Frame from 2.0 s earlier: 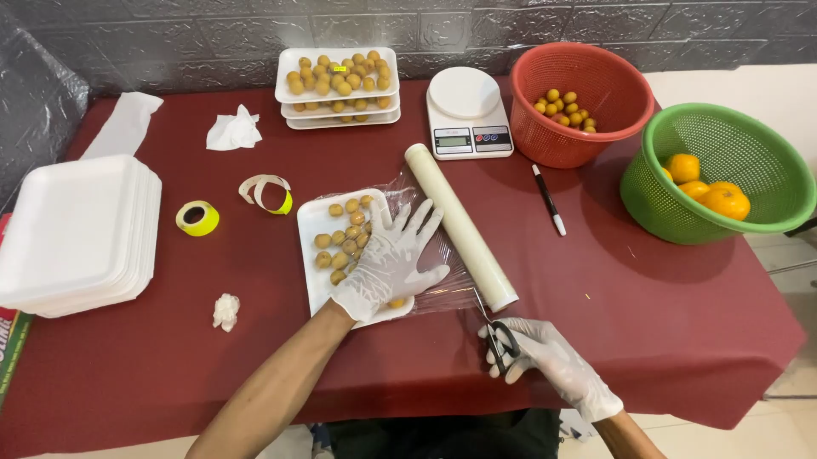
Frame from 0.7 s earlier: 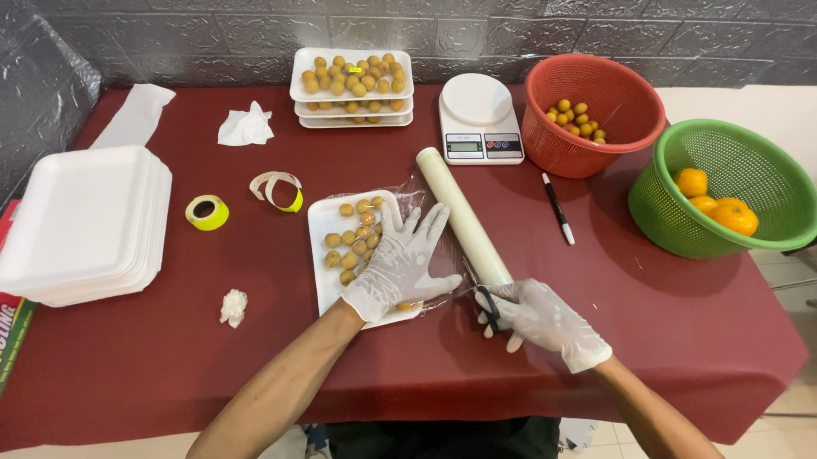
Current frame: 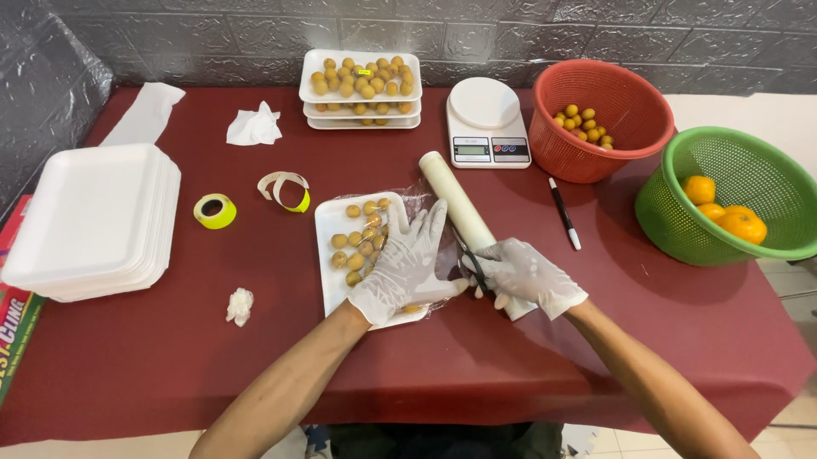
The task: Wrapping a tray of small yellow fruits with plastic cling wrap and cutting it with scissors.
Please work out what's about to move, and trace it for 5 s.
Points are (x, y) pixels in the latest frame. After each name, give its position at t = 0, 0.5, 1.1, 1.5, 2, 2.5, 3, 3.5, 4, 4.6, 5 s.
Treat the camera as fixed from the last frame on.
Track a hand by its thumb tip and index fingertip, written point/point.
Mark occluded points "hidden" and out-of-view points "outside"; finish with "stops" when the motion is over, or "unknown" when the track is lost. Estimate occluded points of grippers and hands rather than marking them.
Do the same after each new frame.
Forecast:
black-handled scissors: (471, 259) (456, 225) (441, 201) (436, 189) (447, 178) (539, 218) (543, 224) (548, 229) stops
roll of cling wrap: (475, 233) (475, 233) (475, 233) (475, 233) (475, 233) (475, 233) (491, 230) (405, 160) (349, 147) stops
left hand: (467, 292)/(443, 200) (472, 290)/(440, 198) (468, 292)/(434, 196) (466, 297)/(436, 200) (461, 297)/(441, 203) (462, 289)/(448, 205) (459, 278)/(456, 202) (452, 275)/(445, 190) (346, 179)/(327, 127) (317, 177)/(309, 170) (324, 179)/(320, 182)
right hand: (459, 264)/(464, 279) (445, 230)/(452, 243) (434, 215)/(439, 227) (424, 194)/(434, 199) (437, 186)/(443, 178) (549, 232)/(545, 216) (488, 222)/(496, 215) (408, 172)/(406, 150) (358, 153)/(352, 136) (384, 198)/(384, 187) (371, 190)/(374, 190)

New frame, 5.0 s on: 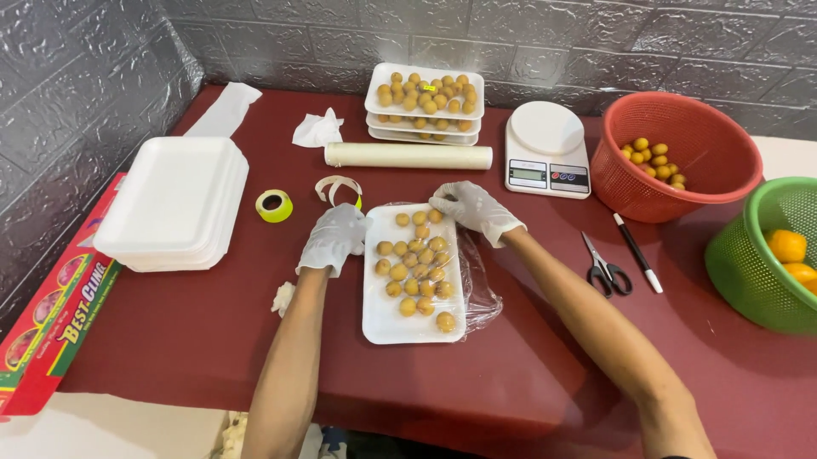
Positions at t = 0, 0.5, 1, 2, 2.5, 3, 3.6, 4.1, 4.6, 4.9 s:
white foam tray of yellow fruits in cling film: (414, 272) (429, 262) (452, 279) (473, 317) stops
left hand: (383, 189)/(377, 191) (402, 183)/(405, 202) unknown
right hand: (424, 204)/(426, 204) (467, 199)/(464, 207) (525, 233)/(524, 245) (530, 240)/(528, 244) (528, 245)/(521, 257) (528, 256)/(526, 261) (529, 254)/(520, 239) (543, 237)/(514, 243) (529, 252)/(516, 263) (525, 253)/(515, 261)

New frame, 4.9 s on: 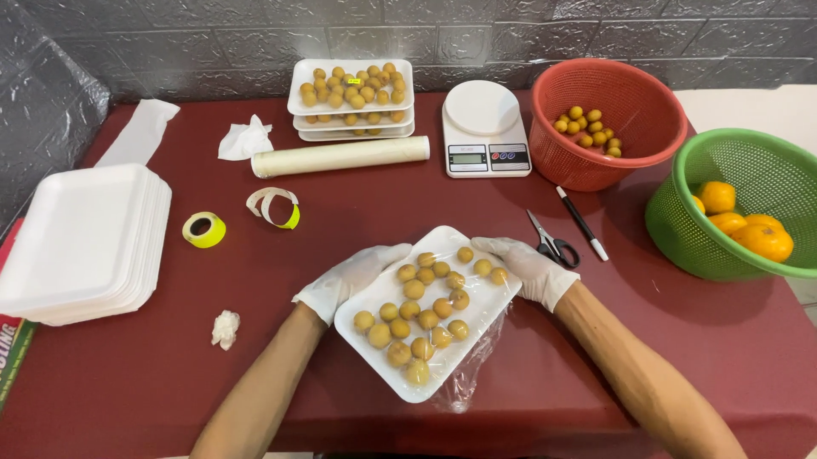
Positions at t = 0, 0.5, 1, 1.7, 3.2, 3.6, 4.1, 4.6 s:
white foam tray of yellow fruits in cling film: (428, 312) (439, 251) (444, 253) (433, 228) (447, 231) (456, 231) (454, 276) (450, 294)
left hand: (405, 230)/(422, 246) (371, 200)/(404, 199) (388, 209)/(415, 213) (383, 203)/(406, 208) (383, 212)/(400, 209) (395, 217)/(414, 209) (397, 206)/(426, 202) (396, 210)/(418, 214)
right hand: (469, 243)/(461, 252) (500, 213)/(487, 220) (504, 209)/(493, 216) (515, 198)/(505, 204) (528, 193)/(494, 190) (527, 194)/(501, 192) (498, 208)/(480, 213) (478, 220)/(467, 235)

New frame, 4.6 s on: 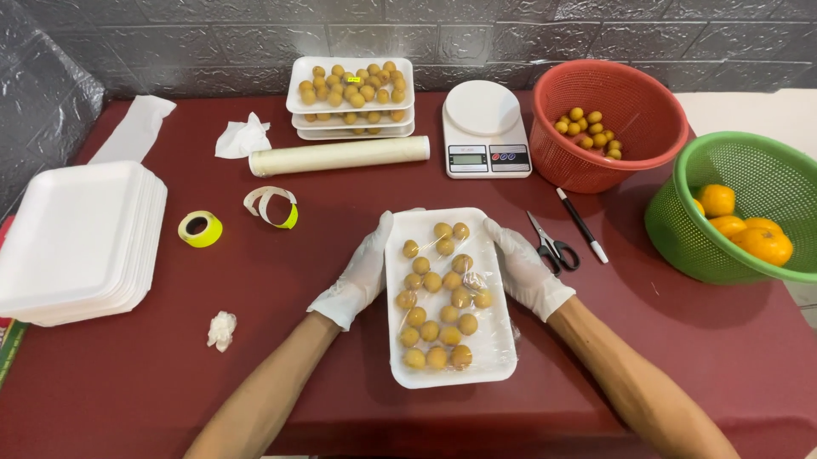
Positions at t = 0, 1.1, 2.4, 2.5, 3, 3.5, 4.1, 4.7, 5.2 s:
white foam tray of yellow fruits in cling film: (449, 296) (425, 222) (428, 216) (421, 211) (416, 207) (413, 207) (413, 208) (416, 210) (423, 211)
left hand: (396, 210)/(418, 214) (340, 207)/(367, 198) (351, 219)/(368, 215) (344, 215)/(362, 212) (343, 215)/(359, 212) (336, 211)/(354, 209) (336, 215)/(353, 214) (341, 218)/(358, 217) (348, 220)/(363, 218)
right hand: (478, 221)/(466, 236) (506, 205)/(496, 203) (501, 211)/(513, 212) (470, 236)/(494, 219) (472, 238)/(484, 223) (492, 232)/(485, 227) (481, 231)/(483, 224) (486, 228)/(488, 236) (508, 210)/(507, 221)

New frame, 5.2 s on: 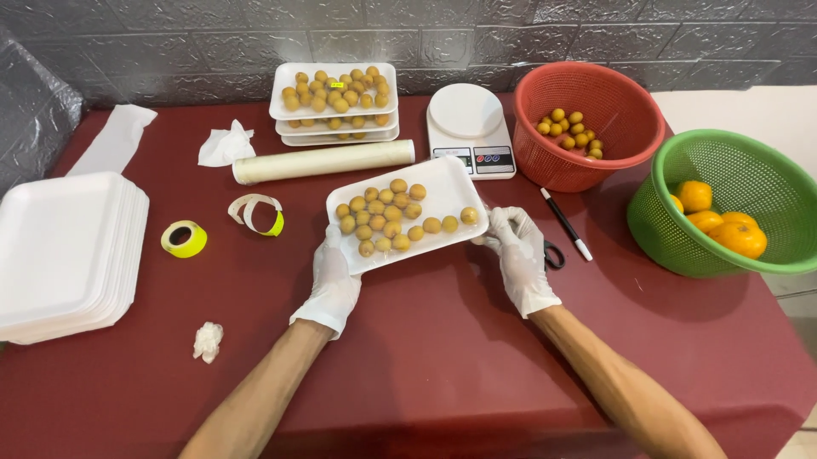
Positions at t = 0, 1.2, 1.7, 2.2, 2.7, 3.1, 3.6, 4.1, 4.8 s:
white foam tray of yellow fruits in cling film: (407, 214) (405, 213) (408, 213) (406, 211) (417, 220) (413, 217) (414, 222) (433, 250) (426, 245)
left hand: (332, 225)/(348, 222) (331, 226)/(349, 221) (334, 229)/(352, 224) (337, 227)/(349, 219) (344, 227)/(357, 221) (343, 225)/(357, 219) (338, 221)/(357, 220) (362, 222)/(380, 229) (350, 224)/(368, 229)
right hand: (490, 210)/(490, 222) (476, 217)/(477, 193) (479, 218)/(485, 207) (488, 212)/(479, 202) (494, 212)/(476, 200) (490, 218)/(474, 201) (502, 202)/(475, 203) (488, 212)/(493, 216) (503, 208)/(504, 209)

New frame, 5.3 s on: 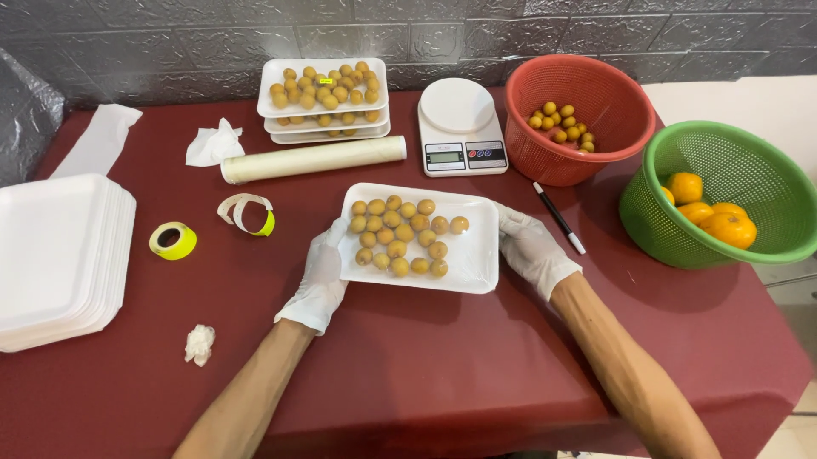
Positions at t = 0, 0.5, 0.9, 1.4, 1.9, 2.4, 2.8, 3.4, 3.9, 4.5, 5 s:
right hand: (486, 211)/(480, 201) (496, 193)/(473, 203) (498, 191)/(480, 193) (486, 199)/(473, 210) (479, 206)/(480, 212) (477, 214)/(485, 214) (478, 224)/(482, 224) (482, 223)/(483, 227) (482, 214)/(485, 217) (503, 187)/(492, 195) (494, 200)/(497, 205)

